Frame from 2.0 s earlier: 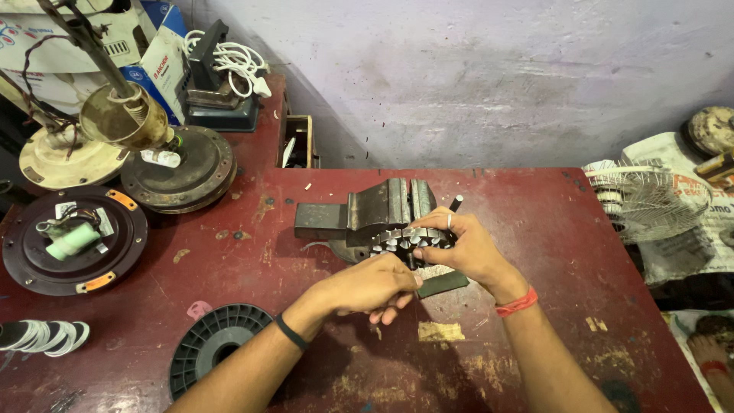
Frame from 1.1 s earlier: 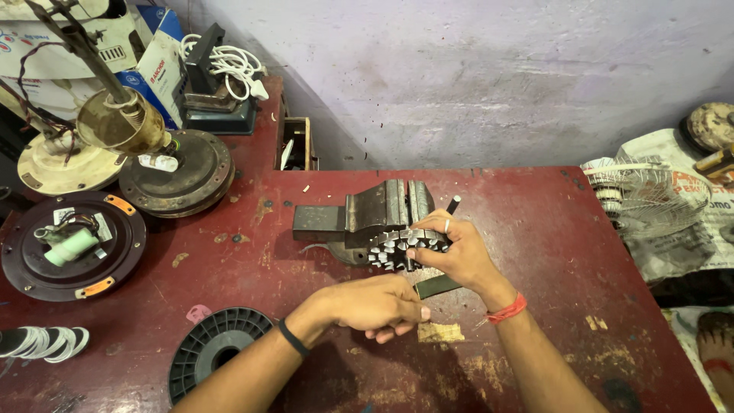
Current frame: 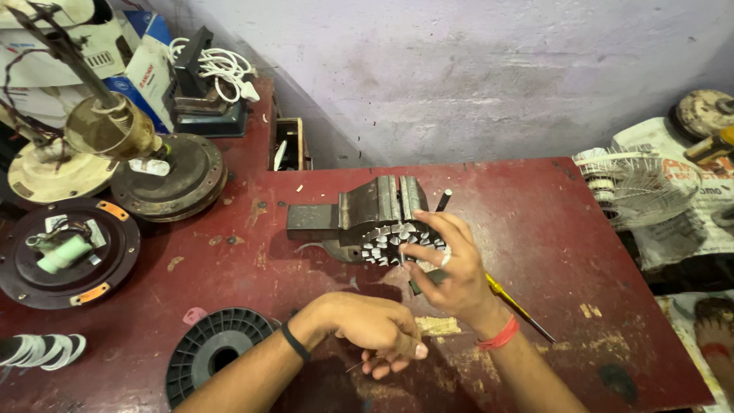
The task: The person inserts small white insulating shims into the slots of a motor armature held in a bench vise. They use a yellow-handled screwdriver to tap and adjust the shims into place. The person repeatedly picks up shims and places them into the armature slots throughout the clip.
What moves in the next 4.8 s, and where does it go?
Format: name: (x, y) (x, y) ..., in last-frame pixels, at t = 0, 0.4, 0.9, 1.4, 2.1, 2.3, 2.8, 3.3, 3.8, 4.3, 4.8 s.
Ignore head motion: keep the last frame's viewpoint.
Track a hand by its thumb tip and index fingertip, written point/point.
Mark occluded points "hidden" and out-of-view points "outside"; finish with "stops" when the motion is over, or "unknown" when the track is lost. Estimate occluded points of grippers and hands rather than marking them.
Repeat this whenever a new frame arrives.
left hand: (425, 354)/(391, 368) (393, 345)/(368, 365) (392, 238)/(391, 275) (399, 250)/(398, 288) (410, 274)/(400, 308) (410, 286)/(398, 318) (413, 293)/(399, 324) (417, 314)/(396, 341) (422, 317)/(402, 344) (421, 330)/(401, 354) (423, 347)/(403, 369)
right hand: (411, 265)/(406, 245) (405, 271)/(404, 259) (413, 248)/(430, 230) (409, 247)/(408, 217) (406, 256)/(398, 233) (407, 256)/(398, 231) (409, 255)/(405, 231) (406, 256)/(405, 230) (407, 257)/(405, 231) (409, 250)/(408, 230) (407, 246)/(409, 225)

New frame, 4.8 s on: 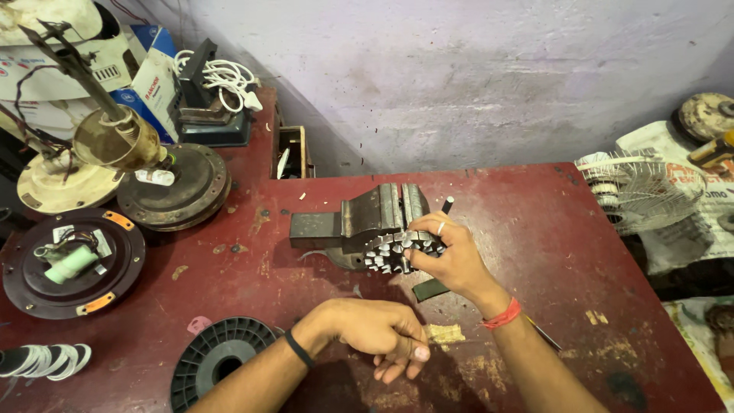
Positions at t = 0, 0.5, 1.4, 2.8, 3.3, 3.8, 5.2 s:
yellow-handled screwdriver: (537, 328) (537, 328) (537, 328) (463, 340) (449, 334) (480, 345) (503, 305)
left hand: (426, 356)/(406, 377) (427, 380)/(409, 398) (405, 292)/(405, 314) (403, 256)/(401, 220) (402, 255)/(400, 226) (397, 252)/(388, 220) (407, 327)/(413, 344)
right hand: (409, 254)/(411, 232) (404, 279)/(401, 276) (514, 303)/(523, 279) (428, 293)/(432, 282) (419, 289)/(420, 281) (448, 297)/(449, 294) (491, 298)/(506, 299)

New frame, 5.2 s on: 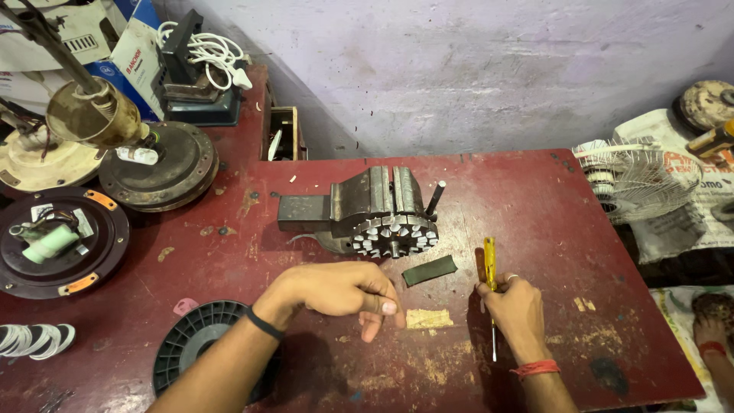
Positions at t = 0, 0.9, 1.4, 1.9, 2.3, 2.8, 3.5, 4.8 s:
yellow-handled screwdriver: (492, 289) (478, 299) stops
left hand: (395, 309)/(401, 326) (412, 341)/(415, 361) (384, 306)/(402, 290) (391, 253)/(407, 273) (405, 315)/(403, 334) (406, 298)/(405, 319) (387, 225)/(392, 256) (387, 227)/(392, 260)
right hand: (481, 283)/(495, 283) (398, 265)/(395, 243) (406, 308)/(409, 305) (382, 412)/(382, 401) (432, 259)/(429, 243) (404, 253)/(407, 242) (405, 238)/(417, 224) (403, 241)/(391, 215)

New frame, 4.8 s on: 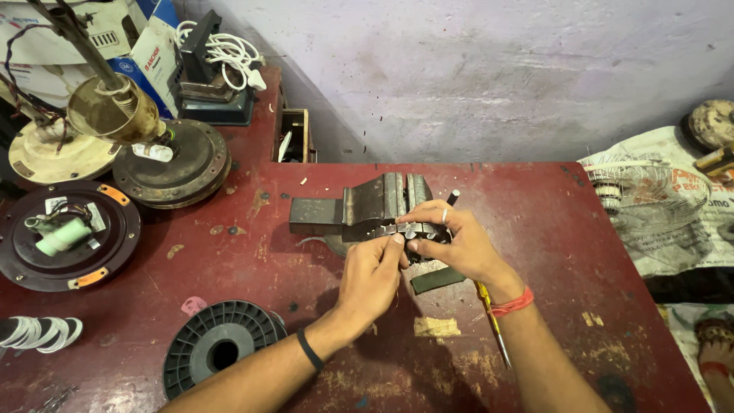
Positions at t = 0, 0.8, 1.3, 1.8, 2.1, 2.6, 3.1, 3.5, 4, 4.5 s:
yellow-handled screwdriver: (491, 314) (491, 314) (491, 314) (491, 314) (491, 314) (491, 314) (491, 314) (493, 302) (503, 293) (505, 346)
left hand: (399, 235)/(403, 268) (412, 250)/(403, 281) (415, 257)/(402, 287) (426, 268)/(410, 295) (430, 274)/(412, 298) (442, 295)/(413, 317) (454, 346)/(428, 351) (429, 365)/(391, 346) (398, 233)/(395, 189) (404, 246)/(402, 211)
right hand: (413, 249)/(403, 224) (417, 251)/(409, 226) (416, 250)/(409, 226) (414, 252)/(411, 226) (408, 253)/(411, 228) (410, 251)/(413, 228) (452, 240)/(456, 223) (470, 300)/(497, 297) (490, 321)/(493, 324) (447, 295)/(452, 287)

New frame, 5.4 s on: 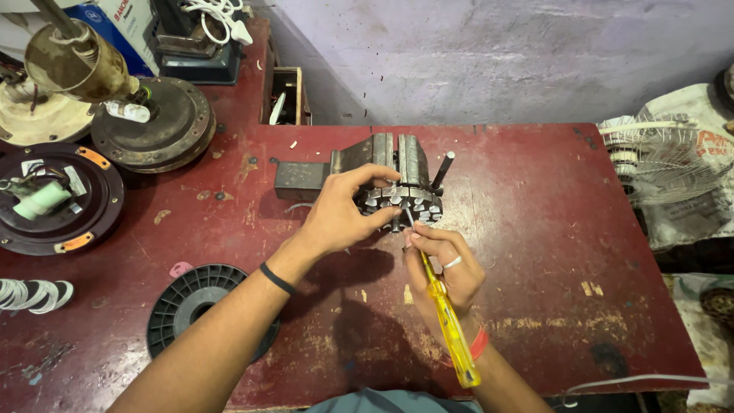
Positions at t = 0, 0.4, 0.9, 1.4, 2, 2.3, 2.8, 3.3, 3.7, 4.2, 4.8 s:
yellow-handled screwdriver: (439, 296) (432, 292) (448, 301) (448, 295) (444, 297) (439, 298) (457, 298) (517, 244) (493, 241) (484, 252) (484, 252)
left hand: (396, 211)/(395, 176) (396, 212)/(396, 173) (391, 217)/(397, 173) (391, 215)/(397, 176) (396, 213)/(398, 172) (394, 212)/(397, 177) (393, 213)/(396, 180) (373, 207)/(389, 177) (364, 206)/(387, 177) (368, 208)/(389, 180) (378, 199)/(358, 212)
right hand: (410, 241)/(415, 234) (406, 239)/(411, 232) (417, 252)/(420, 245) (415, 244)/(419, 242) (415, 243)/(419, 242) (413, 249)/(415, 244) (421, 246)/(423, 245) (510, 255)/(513, 251) (489, 245)/(495, 237) (397, 222)/(401, 214) (375, 362)/(379, 365)

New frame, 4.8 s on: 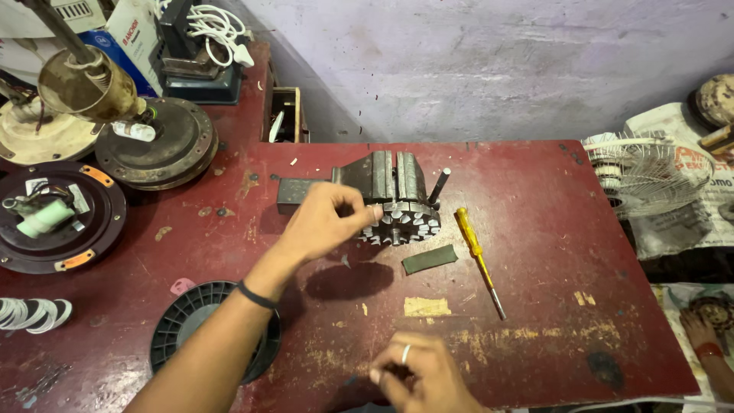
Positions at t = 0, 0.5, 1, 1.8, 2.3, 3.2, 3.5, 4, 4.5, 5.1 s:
left hand: (378, 212)/(358, 224) (389, 255)/(392, 265) (401, 356)/(407, 363) (394, 272)/(402, 280) (387, 295)/(392, 307) (381, 217)/(386, 229) (382, 219)/(389, 231) (387, 222)/(392, 237) (387, 227)/(393, 238) (393, 238)/(393, 248)
right hand: (377, 372)/(381, 375) (378, 394)/(375, 390) (402, 234)/(390, 232) (415, 276)/(399, 266) (406, 240)/(403, 231) (406, 220)/(415, 217) (401, 231)/(417, 201) (395, 236)/(392, 197) (401, 240)/(389, 199) (400, 240)/(392, 202)

